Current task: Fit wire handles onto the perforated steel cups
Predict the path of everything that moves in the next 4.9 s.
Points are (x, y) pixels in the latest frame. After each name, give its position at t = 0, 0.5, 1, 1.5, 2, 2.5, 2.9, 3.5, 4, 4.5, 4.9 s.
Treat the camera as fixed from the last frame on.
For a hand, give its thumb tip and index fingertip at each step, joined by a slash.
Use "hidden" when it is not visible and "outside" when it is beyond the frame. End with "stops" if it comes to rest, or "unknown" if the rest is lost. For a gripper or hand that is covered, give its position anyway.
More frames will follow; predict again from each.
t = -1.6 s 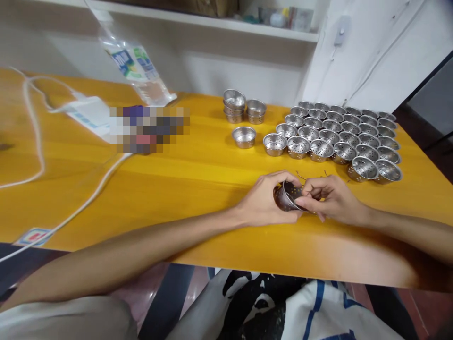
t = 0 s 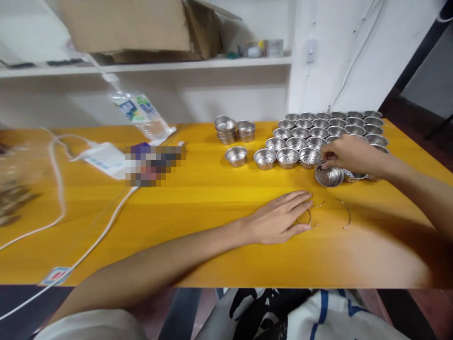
perforated steel cup: (225, 125) (225, 125) (225, 125) (225, 125) (226, 124) (233, 120) (284, 184) (292, 202) stops
curved wire handle: hidden hidden hidden hidden (291, 195) (300, 169) (302, 179) (301, 178) (300, 179) (300, 175) (301, 179)
left hand: (311, 233)/(315, 206) (310, 227)/(313, 210) (310, 227)/(313, 210) (229, 134)/(224, 129) (228, 130)/(221, 131) (238, 133)/(218, 132) (285, 210)/(272, 165) (289, 232)/(282, 179) (293, 232)/(282, 183) stops
right hand: (325, 163)/(327, 163) (329, 157)/(322, 156) (331, 156)/(323, 156) (298, 217)/(287, 217) (295, 201)/(295, 204) (305, 172)/(303, 177) (304, 179)/(304, 185) (305, 177)/(309, 189) (307, 178)/(310, 191) (308, 175)/(313, 188) (305, 179)/(308, 190)

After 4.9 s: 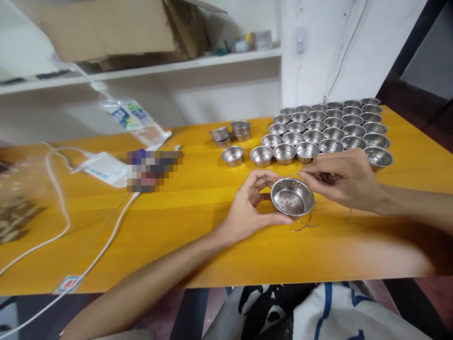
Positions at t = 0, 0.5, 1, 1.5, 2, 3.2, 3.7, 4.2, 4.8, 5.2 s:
perforated steel cup: (292, 197) (284, 198) (279, 204) (280, 207) (277, 191) (300, 167) stops
perforated steel cup: (233, 156) (233, 156) (233, 156) (233, 156) (233, 156) (233, 156) (233, 156) (232, 156) (248, 164) (252, 169)
curved wire handle: (297, 175) (289, 184) (286, 199) (286, 203) hidden hidden hidden hidden hidden hidden
left hand: (293, 229)/(276, 181) (285, 217)/(291, 181) (295, 226)/(292, 195) (298, 225)/(293, 201) (295, 212)/(288, 184) (292, 176)/(291, 157) (225, 152)/(222, 148) (242, 160)/(230, 149) (265, 179)/(246, 144) (264, 191)/(250, 149)
right hand: (300, 174)/(305, 185) (292, 171)/(292, 186) (288, 208)/(295, 205) (284, 215)/(297, 215) (285, 199)/(287, 190) (320, 129)/(319, 132) (301, 205)/(292, 206) (298, 201)/(284, 201) (295, 203)/(292, 205) (296, 201)/(290, 203)

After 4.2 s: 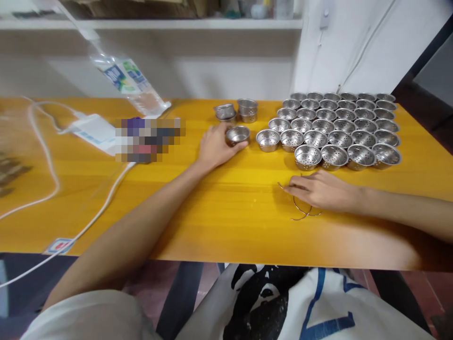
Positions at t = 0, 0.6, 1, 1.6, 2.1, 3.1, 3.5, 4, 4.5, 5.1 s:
perforated steel cup: (237, 136) (271, 134) (282, 138) (295, 145) (310, 178) (308, 176) (301, 179) (298, 184) (298, 174) (285, 154)
curved wire handle: (285, 188) (286, 193) (288, 189) (305, 167) (303, 165) (306, 176) (298, 181) (295, 185) hidden hidden
left hand: (245, 143)/(234, 129) (272, 162)/(256, 122) (270, 174)/(261, 128) (273, 180)/(267, 136) (293, 209)/(295, 160) (294, 200)/(298, 168) (300, 207)/(295, 176) (303, 210)/(296, 181) (298, 198)/(287, 172) (286, 167)/(273, 164)
right hand: (299, 189)/(285, 188) (297, 191)/(293, 193) (298, 189)/(291, 191) (308, 169)/(298, 170) (304, 166)/(298, 170) (302, 168)/(295, 176) (293, 186)/(302, 187) (292, 195)/(310, 193) (294, 179)/(296, 168) (313, 146)/(310, 140)

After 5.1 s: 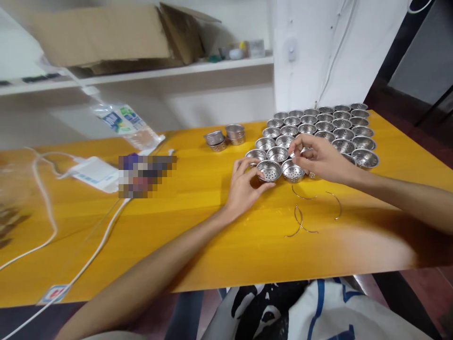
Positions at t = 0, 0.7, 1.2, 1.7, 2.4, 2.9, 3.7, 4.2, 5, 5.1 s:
perforated steel cup: (214, 138) (214, 138) (215, 138) (226, 150) (268, 195) (278, 198) (291, 207) (290, 201) (270, 195) (271, 198)
curved wire handle: (302, 196) (292, 192) (288, 186) (285, 179) (279, 177) (282, 180) (284, 188) (289, 189) (275, 194) (274, 196)
left hand: (275, 182)/(263, 181) (275, 180)/(265, 164) (219, 145)/(212, 144) unknown
right hand: (294, 161)/(291, 156) (305, 194)/(299, 197) (297, 195)/(294, 199) (285, 181)/(280, 188) (285, 180)/(278, 181) (284, 184)/(278, 183) (285, 190)/(281, 186) (284, 180)/(284, 177) (280, 204)/(290, 196) (279, 209)/(290, 199)

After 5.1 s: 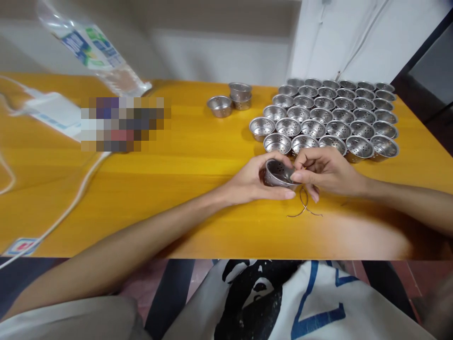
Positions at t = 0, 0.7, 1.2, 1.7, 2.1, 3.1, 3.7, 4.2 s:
perforated steel cup: (280, 174) (283, 175) (292, 175) (309, 164) (303, 159) (254, 141) (259, 142) (259, 142)
perforated steel cup: (220, 107) (220, 107) (220, 107) (220, 107) (220, 107) (220, 107) (220, 107) (220, 98)
curved wire handle: (289, 172) (284, 175) (282, 176) (290, 165) (289, 158) hidden hidden hidden
curved wire handle: (306, 204) (306, 204) (306, 204) (306, 204) (306, 204) (306, 204) (317, 188) (331, 167)
left hand: (298, 198)/(292, 171) (300, 200)/(291, 172) (295, 200)/(288, 172) (298, 196)/(286, 152) (294, 187)/(280, 145) (256, 159)/(253, 129) (225, 125)/(211, 110) (239, 122)/(220, 99)
right hand: (292, 187)/(303, 179) (284, 191)/(300, 185) (286, 187)/(301, 185) (291, 177)/(296, 175) (291, 165)/(290, 155) (291, 182)/(285, 183) (295, 204)/(289, 206) (312, 138)/(311, 146)

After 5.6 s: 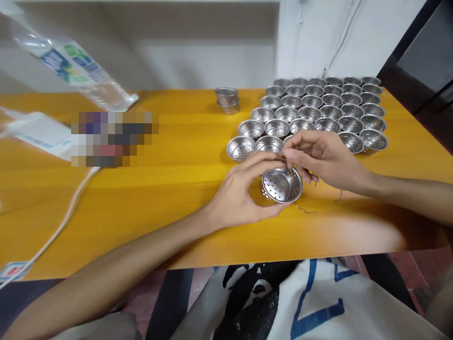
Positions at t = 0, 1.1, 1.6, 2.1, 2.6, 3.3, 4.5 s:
perforated steel cup: (281, 184) (270, 182) (255, 167) (249, 167) (254, 169) (253, 169) hidden
perforated steel cup: (227, 96) (227, 96) (227, 96) (227, 96) (227, 96) (228, 98) (245, 163)
curved wire handle: (289, 168) (278, 179) hidden hidden hidden hidden hidden
curved wire handle: (301, 209) (301, 209) (301, 209) (301, 209) (301, 209) (290, 193) (295, 189)
left hand: (287, 203)/(292, 170) (280, 199)/(281, 171) (260, 186)/(271, 153) (251, 186)/(270, 151) (256, 185)/(270, 156) (240, 103)/(226, 93) (246, 194)/(239, 142)
right hand: (281, 157)/(285, 161) (276, 194)/(285, 191) (278, 160)/(276, 163) (282, 159)/(279, 163) (280, 177)/(278, 182) (310, 195)/(299, 197) (311, 190)/(311, 194)

